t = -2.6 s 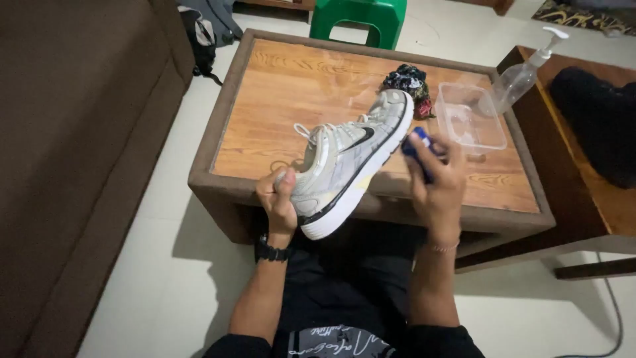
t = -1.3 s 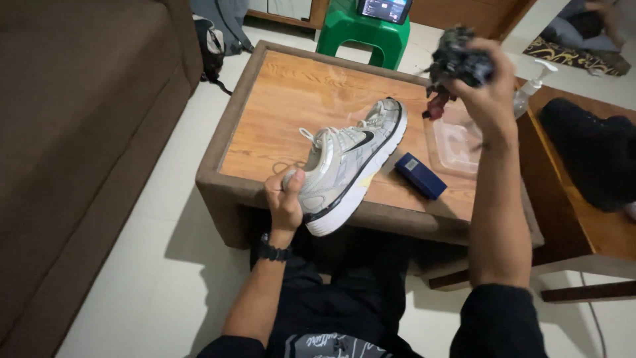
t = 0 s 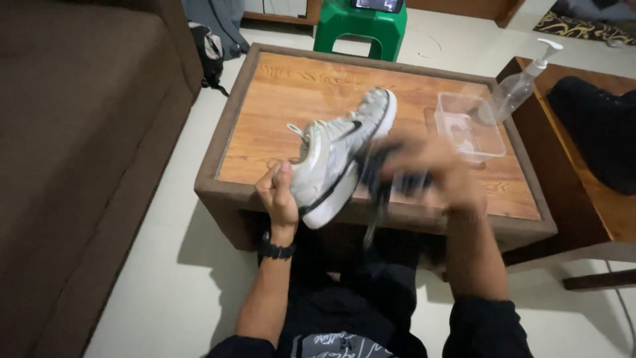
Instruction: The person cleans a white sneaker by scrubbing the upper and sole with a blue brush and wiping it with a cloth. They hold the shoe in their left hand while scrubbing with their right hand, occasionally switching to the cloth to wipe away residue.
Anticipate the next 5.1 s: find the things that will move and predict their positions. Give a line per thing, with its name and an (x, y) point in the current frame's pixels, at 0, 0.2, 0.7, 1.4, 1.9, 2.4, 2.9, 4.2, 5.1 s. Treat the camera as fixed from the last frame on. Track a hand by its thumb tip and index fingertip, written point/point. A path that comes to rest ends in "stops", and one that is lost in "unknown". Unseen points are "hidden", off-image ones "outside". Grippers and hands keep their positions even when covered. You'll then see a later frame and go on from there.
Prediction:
white sneaker: (338, 156) (333, 149) (343, 148) (350, 151) (350, 148) (341, 149) stops
blue brush: (418, 167) (418, 167) (418, 167) (414, 162) (375, 158) (368, 156) (369, 140) (376, 128) (377, 131)
dark patterned cloth: (393, 174) (402, 84) (394, 95) (414, 79) stops
left hand: (286, 156)/(285, 188) (285, 162)/(295, 177) (292, 145)/(290, 180) (294, 145)/(296, 172) (299, 145)/(300, 174) (292, 148)/(292, 176) (292, 148)/(291, 177) (296, 149)/(289, 180) (297, 152)/(292, 180)
right hand: (408, 205)/(383, 180) (402, 100)/(396, 69) (389, 119)/(384, 75) (408, 173)/(397, 155) (363, 189)/(351, 163) (363, 188)/(343, 166) (359, 176)/(341, 159) (372, 163)/(361, 148) (367, 157)/(360, 130)

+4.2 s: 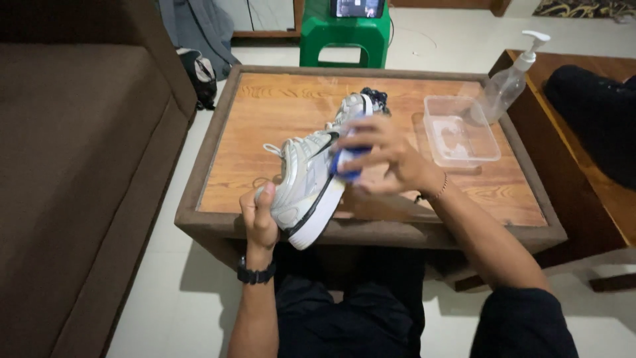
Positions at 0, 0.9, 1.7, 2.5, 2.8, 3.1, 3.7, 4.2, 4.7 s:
blue brush: (351, 151) (353, 154) (341, 171) (355, 133) (349, 150) (345, 159) (356, 126) (365, 120) (369, 124)
right hand: (350, 188)/(338, 173) (345, 182)/(336, 154) (343, 207)/(323, 181) (346, 164)/(336, 140) (346, 182)/(333, 162) (342, 195)/(330, 174) (346, 160)/(342, 135) (358, 150)/(353, 127) (366, 156)/(357, 134)

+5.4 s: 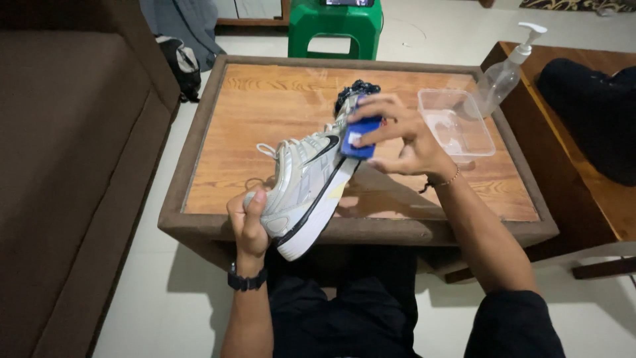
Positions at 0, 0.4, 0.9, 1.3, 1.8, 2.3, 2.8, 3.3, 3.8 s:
blue brush: (363, 129) (369, 122) (372, 120) (370, 122) (383, 113) (389, 102) (386, 108) (388, 105) (385, 119)
right hand: (361, 165)/(352, 145) (364, 154)/(357, 139) (369, 156)/(362, 137) (369, 159)/(359, 138) (380, 144)/(372, 124) (379, 129)/(377, 105) (381, 134)/(376, 111) (380, 133)/(377, 108) (388, 152)/(377, 131)

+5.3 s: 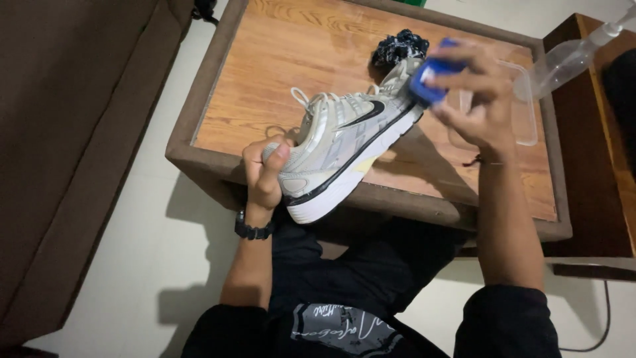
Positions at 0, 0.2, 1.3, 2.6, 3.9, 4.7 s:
blue brush: (438, 74) (431, 78) (431, 88) (353, 185) (356, 190) (369, 173)
right hand: (428, 109)/(430, 82) (422, 114)/(424, 86) (402, 120)/(412, 104) (335, 234)/(336, 210) (332, 243)/(336, 214) (347, 209)/(350, 189)

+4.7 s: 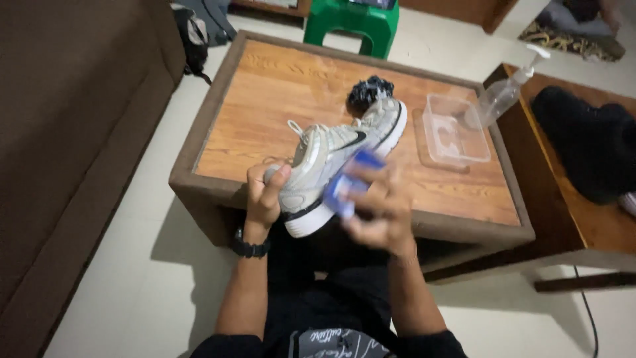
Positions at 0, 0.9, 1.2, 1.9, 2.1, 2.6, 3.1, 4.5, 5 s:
blue brush: (354, 184) (357, 194) (357, 184) (352, 178) (348, 198) (366, 170) (379, 176) (382, 171) (366, 165)
left hand: (292, 160)/(276, 189) (292, 160)/(278, 189) (287, 162)/(276, 191) (294, 180)/(272, 151) (304, 184)/(299, 168) (292, 186)/(294, 183) (294, 186)/(295, 186) (301, 191)/(297, 185) (289, 195)/(287, 171)
right hand: (338, 217)/(340, 198) (338, 224)/(336, 238) (329, 222)/(331, 206) (336, 212)/(337, 191) (331, 229)/(329, 241) (342, 199)/(344, 182) (355, 203)/(361, 187) (375, 182)/(365, 171) (370, 178)/(360, 172)

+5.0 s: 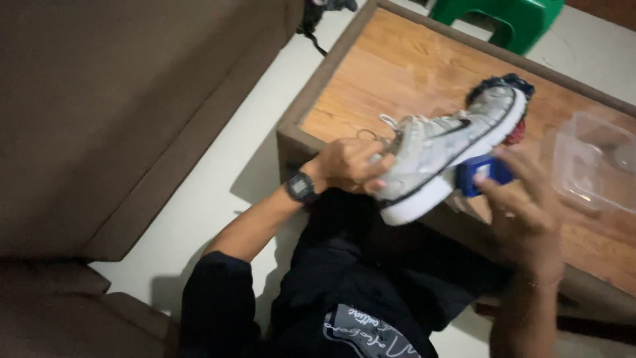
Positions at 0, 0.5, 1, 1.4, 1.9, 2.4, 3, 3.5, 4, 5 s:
white sneaker: (447, 151) (448, 157) (461, 159) (456, 155) (456, 158) (450, 169) (447, 165) (445, 158) (442, 159) (429, 168)
blue brush: (485, 174) (459, 177) (452, 207) (432, 219) (534, 185) outside (580, 163) (549, 175) (565, 205) (565, 205)
dark patterned cloth: (502, 92) (502, 92) (502, 92) (502, 92) (502, 92) (502, 92) (502, 92) (502, 92) (496, 93) (500, 124)
left hand: (387, 179)/(392, 155) (393, 178)/(401, 160) (391, 158)/(407, 161) (385, 158)/(405, 164) (392, 154)/(410, 164) (392, 156)/(407, 166) (387, 154)/(400, 164) (384, 157)/(397, 160) stops
right hand: (482, 189)/(476, 180) (443, 214)/(451, 188) (403, 251)/(397, 216) (387, 262)/(375, 233) (453, 206)/(451, 182) (496, 174)/(502, 149) (482, 178)/(475, 163) (516, 178)/(529, 162) (504, 137)/(482, 80) (502, 163)/(497, 131)

